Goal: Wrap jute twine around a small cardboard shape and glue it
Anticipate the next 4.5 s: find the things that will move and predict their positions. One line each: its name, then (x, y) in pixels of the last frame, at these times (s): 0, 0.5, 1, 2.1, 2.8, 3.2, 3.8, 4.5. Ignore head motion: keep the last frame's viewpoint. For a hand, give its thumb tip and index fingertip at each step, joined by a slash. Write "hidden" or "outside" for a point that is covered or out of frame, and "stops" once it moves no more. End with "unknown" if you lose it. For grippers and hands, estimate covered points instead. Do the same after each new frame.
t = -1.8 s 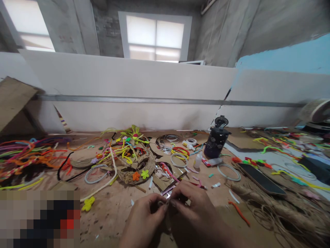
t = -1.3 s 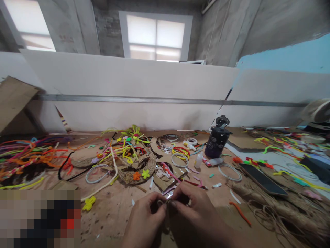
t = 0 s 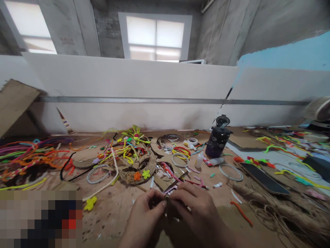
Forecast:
left hand: (170, 202)/(167, 204) (173, 201)/(170, 200) (165, 193)/(164, 197) (169, 194)/(167, 198) (173, 198)/(171, 200) (174, 195)/(169, 201) (179, 200)/(171, 203) (169, 204)/(171, 207)
right hand: (173, 197)/(169, 201) (171, 199)/(171, 205) (175, 199)/(173, 202) (174, 198)/(177, 198) (173, 199)/(173, 197) (174, 201)/(173, 200) (176, 198)/(175, 198) (172, 204)/(168, 199)

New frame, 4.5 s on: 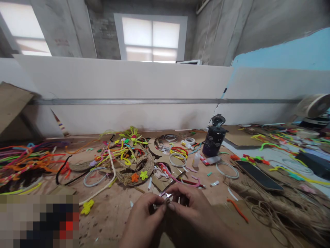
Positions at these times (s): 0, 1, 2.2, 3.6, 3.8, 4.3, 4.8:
small brown jute-covered craft piece: (168, 210) (166, 212) (165, 208) (131, 184) (142, 191) (145, 191) (151, 192)
left hand: (166, 204)/(168, 208) (166, 201)/(167, 204) (164, 195)/(161, 202) (132, 176)/(134, 176) (141, 182)/(141, 183) (143, 183)/(142, 185) (149, 184)/(147, 189)
right hand: (169, 205)/(165, 200) (174, 198)/(169, 201) (173, 204)/(170, 210) (274, 155)/(265, 154) (221, 172)/(215, 163) (153, 197)/(154, 186) (154, 193)/(152, 195)

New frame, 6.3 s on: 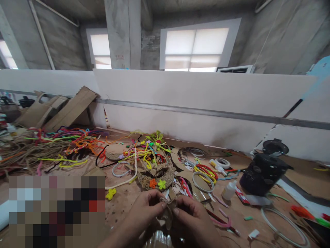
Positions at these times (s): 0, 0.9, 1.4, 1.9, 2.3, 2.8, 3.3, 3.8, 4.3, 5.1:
small brown jute-covered craft piece: (168, 212) (171, 213) (172, 220) (170, 222) (169, 219) (171, 218) (168, 216) (167, 213) (168, 209) (170, 211)
left hand: (170, 205)/(166, 205) (172, 205)/(167, 207) (180, 216)/(171, 214) (174, 216)/(171, 214) (167, 211)/(166, 208) (171, 210)/(167, 207) (171, 206)/(165, 205) (170, 199)/(164, 202) (167, 196)/(163, 198) (168, 202)/(169, 204)
right hand: (172, 209)/(170, 210) (177, 206)/(177, 209) (174, 208)/(176, 213) (173, 210)/(174, 215) (176, 208)/(175, 212) (179, 207)/(173, 210) (179, 210)/(170, 207) (178, 207)/(170, 206) (178, 207)/(174, 206) (171, 207)/(174, 205)

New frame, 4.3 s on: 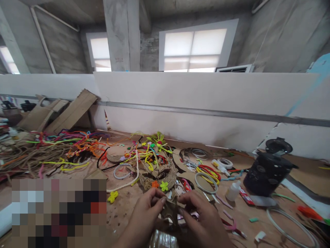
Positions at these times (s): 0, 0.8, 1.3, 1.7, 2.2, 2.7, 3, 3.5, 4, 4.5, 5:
small brown jute-covered craft piece: (171, 211) (173, 213) (174, 214) (175, 215) (175, 215) (174, 219) (171, 214) (171, 218) (173, 219) (173, 224) (173, 221)
left hand: (170, 198)/(166, 200) (172, 204)/(172, 206) (174, 210)/(172, 208) (176, 211)/(173, 210) (174, 210)/(174, 209) (175, 215)/(174, 211) (172, 207)/(169, 205) (170, 212)/(172, 209) (175, 214)/(174, 213) (172, 218)/(177, 217) (174, 214)/(177, 215)
right hand: (181, 209)/(177, 208) (175, 209)/(177, 207) (176, 212)/(175, 207) (176, 211)/(177, 210) (176, 209)/(176, 209) (175, 208)/(177, 212) (175, 221)/(171, 201) (182, 208)/(182, 214) (179, 212)/(174, 202) (176, 211)/(175, 215) (178, 210)/(175, 212)

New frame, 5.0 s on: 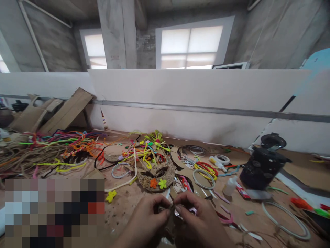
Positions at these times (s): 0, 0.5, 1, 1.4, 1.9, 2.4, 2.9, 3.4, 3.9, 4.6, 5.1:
left hand: (172, 211)/(175, 211) (169, 207)/(169, 207) (173, 208)/(168, 204) (175, 209)/(169, 204) (172, 208)/(168, 205) (173, 206)/(166, 203) (174, 206)/(167, 203) (174, 206)/(168, 203) (172, 205)/(167, 202) (173, 204)/(167, 202) (173, 207)/(166, 203)
right hand: (176, 207)/(173, 209) (177, 206)/(174, 209) (180, 204)/(174, 207) (180, 206)/(172, 205) (180, 206)/(171, 205) (180, 206)/(171, 202) (181, 206)/(171, 200) (180, 207)/(171, 204) stops

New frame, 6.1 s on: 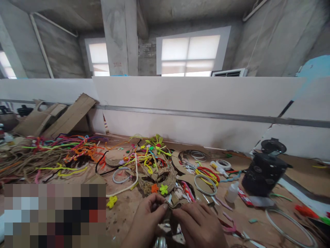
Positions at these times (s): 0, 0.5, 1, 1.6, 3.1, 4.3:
small brown jute-covered craft piece: (170, 215) (172, 216) (174, 218) (174, 219) (174, 225) (175, 223)
left hand: (172, 203)/(166, 206) (172, 205)/(167, 207) (177, 210)/(173, 211) (175, 208)/(171, 210) (180, 213)/(175, 217) (180, 212)/(172, 215)
right hand: (182, 213)/(173, 215) (184, 209)/(180, 199) (177, 214)/(174, 212) (176, 217)/(173, 213) (177, 213)/(174, 215) (182, 210)/(174, 210)

